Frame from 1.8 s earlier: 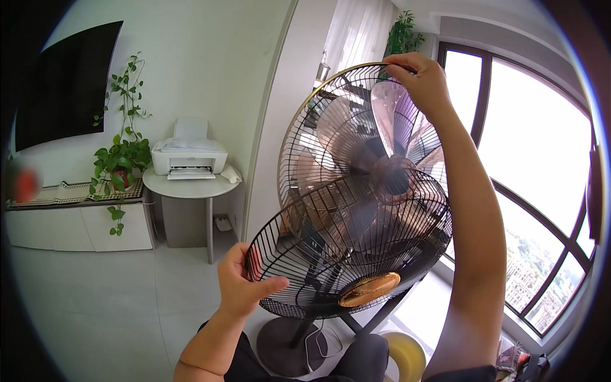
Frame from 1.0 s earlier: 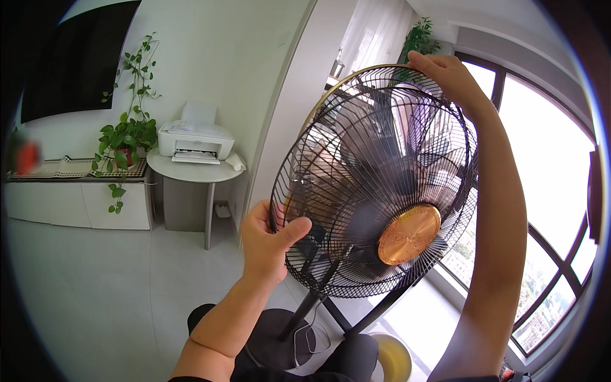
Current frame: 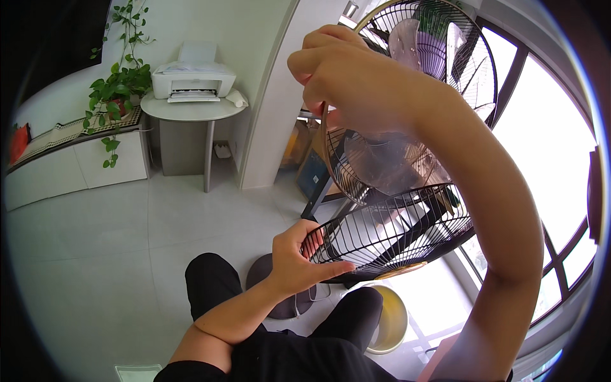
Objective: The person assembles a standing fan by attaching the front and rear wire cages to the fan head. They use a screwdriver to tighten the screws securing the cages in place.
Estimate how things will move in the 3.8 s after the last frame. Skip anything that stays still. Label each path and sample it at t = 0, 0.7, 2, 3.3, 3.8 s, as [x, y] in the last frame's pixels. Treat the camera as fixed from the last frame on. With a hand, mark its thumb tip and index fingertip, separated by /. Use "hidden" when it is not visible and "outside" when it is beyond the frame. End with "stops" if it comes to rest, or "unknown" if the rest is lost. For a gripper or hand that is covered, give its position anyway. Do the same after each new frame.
black wire front fan cage with gold center badge: [391, 235] [400, 221] [464, 208] [391, 146] [382, 148]
left hand: [354, 264]/[321, 241] [359, 246]/[336, 213] [346, 202]/[351, 200] [353, 211]/[349, 199] [352, 212]/[350, 202]
right hand: [336, 120]/[329, 111] [374, 116]/[367, 97] [491, 286]/[479, 263] [516, 185]/[490, 167] [517, 185]/[492, 163]

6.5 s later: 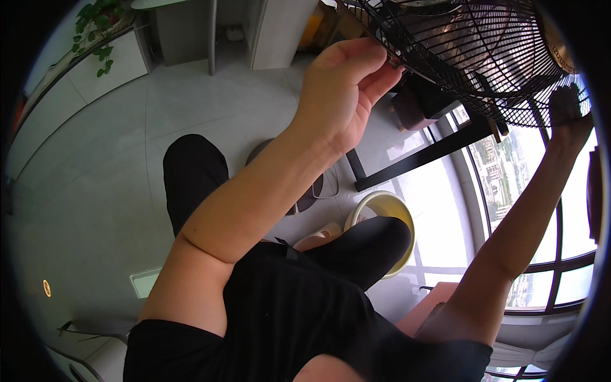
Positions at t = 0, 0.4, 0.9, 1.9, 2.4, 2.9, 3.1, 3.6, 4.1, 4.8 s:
black wire front fan cage with gold center badge: [473, 53] [474, 47] [472, 38] hidden hidden hidden [478, 23] outside [494, 3] outside
left hand: [380, 47]/[378, 42] [381, 46]/[377, 45] [382, 52]/[379, 49] [380, 49]/[379, 44] [384, 50]/[383, 45] [388, 53]/[386, 49] [385, 53]/[385, 49] [389, 56]/[394, 52] [363, 22]/[393, 44] [345, 27]/[380, 45]

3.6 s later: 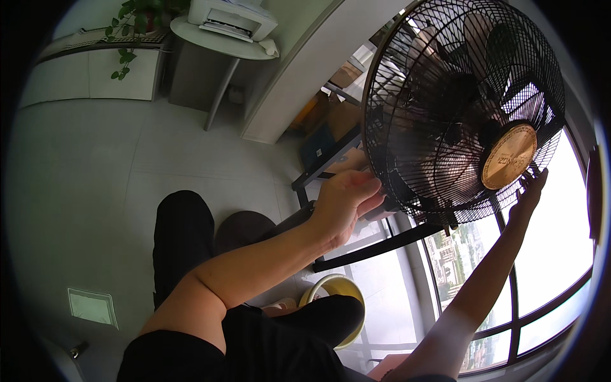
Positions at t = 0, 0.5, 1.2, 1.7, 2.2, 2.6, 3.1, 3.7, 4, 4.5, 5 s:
black wire front fan cage with gold center badge: [466, 115] [467, 124] [454, 121] [454, 121] [466, 114] [466, 115] [466, 116] [467, 114] [468, 112] [472, 116] [470, 138]
left hand: [377, 181]/[380, 178] [368, 157]/[381, 172] [353, 154]/[372, 170] [345, 132]/[373, 143] [403, 17]/[407, 26] [414, 28]/[411, 27] [416, 27]/[413, 25] [420, 24]/[415, 29] [408, 19]/[405, 21] [377, 1]/[395, 27] [409, 10]/[405, 17]
right hand: [546, 171]/[533, 164] [540, 176]/[525, 168] [530, 173]/[517, 167] [532, 172]/[519, 168] [533, 173]/[518, 168] [531, 173]/[517, 168] [528, 178]/[517, 169] [528, 173]/[519, 164] [530, 169]/[519, 163] [527, 186]/[518, 168] [520, 196]/[502, 175]

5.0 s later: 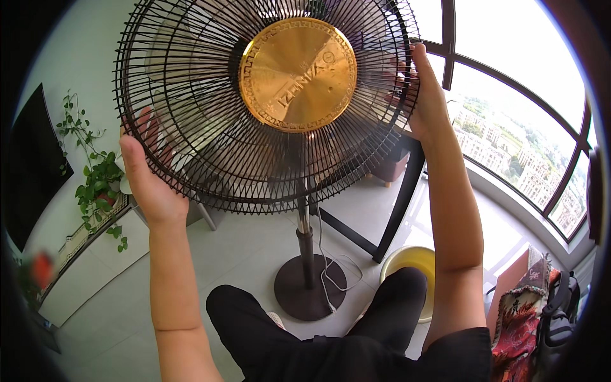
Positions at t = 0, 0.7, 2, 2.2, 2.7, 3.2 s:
black wire front fan cage with gold center badge: [272, 91] [275, 90] [283, 64] [287, 65] [270, 77] [280, 112]
left hand: [118, 137]/[146, 108] [130, 129]/[148, 114] [122, 60]/[132, 53] [127, 57]/[135, 51] [131, 54]/[134, 53] [198, 194]/[196, 147]
right hand: [423, 44]/[394, 47] [425, 70]/[396, 65] [397, 76]/[398, 49] [397, 72]/[397, 48] [404, 56]/[397, 52] [422, 53]/[404, 54]

